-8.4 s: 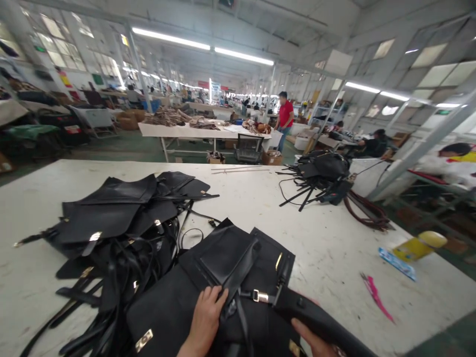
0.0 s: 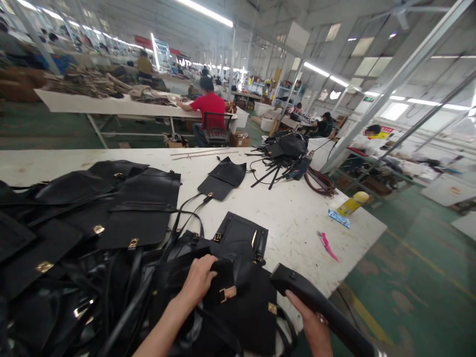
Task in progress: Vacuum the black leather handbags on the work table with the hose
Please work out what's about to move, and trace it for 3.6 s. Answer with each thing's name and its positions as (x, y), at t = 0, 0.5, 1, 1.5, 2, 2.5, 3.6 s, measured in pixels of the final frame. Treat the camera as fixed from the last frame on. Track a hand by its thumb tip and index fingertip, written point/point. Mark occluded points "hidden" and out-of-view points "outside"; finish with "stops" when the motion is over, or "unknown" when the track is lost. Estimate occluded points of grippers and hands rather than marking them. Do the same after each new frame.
black vacuum nozzle with grey hose: (320, 304) (316, 286) (318, 286) (318, 290) (345, 282) (295, 295) (240, 325)
black leather handbag with gold clasp: (205, 290) (214, 298) (209, 295) (206, 294) (192, 270) (194, 293) (190, 293)
left hand: (213, 273)/(221, 264) (217, 336)/(222, 297) (211, 343)/(224, 310) (236, 321)/(235, 297) (176, 277)/(180, 268) (185, 326)/(185, 322) (189, 325)/(193, 332)
right hand: (292, 298)/(293, 291) (291, 281)/(291, 277) (296, 289)/(293, 281) (301, 300)/(298, 288) (318, 287)/(311, 276) (262, 302)/(261, 282) (204, 353)/(198, 329)

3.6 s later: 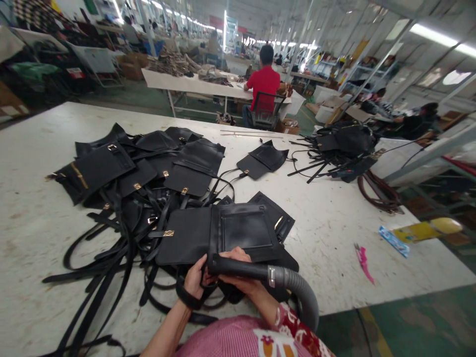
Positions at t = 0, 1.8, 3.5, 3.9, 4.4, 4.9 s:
black vacuum nozzle with grey hose: (249, 271) (318, 284) (281, 247) (269, 246) (232, 239) (222, 228)
black leather handbag with gold clasp: (216, 234) (222, 235) (211, 256) (209, 262) (203, 272) (200, 272)
left hand: (211, 255)/(213, 260) (226, 261)/(221, 277) unknown
right hand: (219, 273)/(218, 257) (295, 265)/(295, 261) (262, 238)/(267, 232) (249, 242)/(252, 234) (211, 239)/(216, 228) (202, 229)/(207, 222)

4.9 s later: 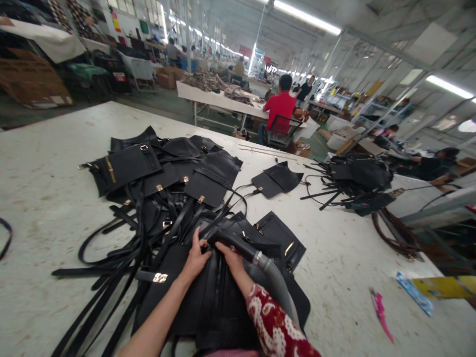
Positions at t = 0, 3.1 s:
black vacuum nozzle with grey hose: (238, 245) (250, 271)
left hand: (210, 251)/(199, 227) (219, 266)/(221, 261)
right hand: (218, 243)/(223, 236) (232, 262)/(233, 252)

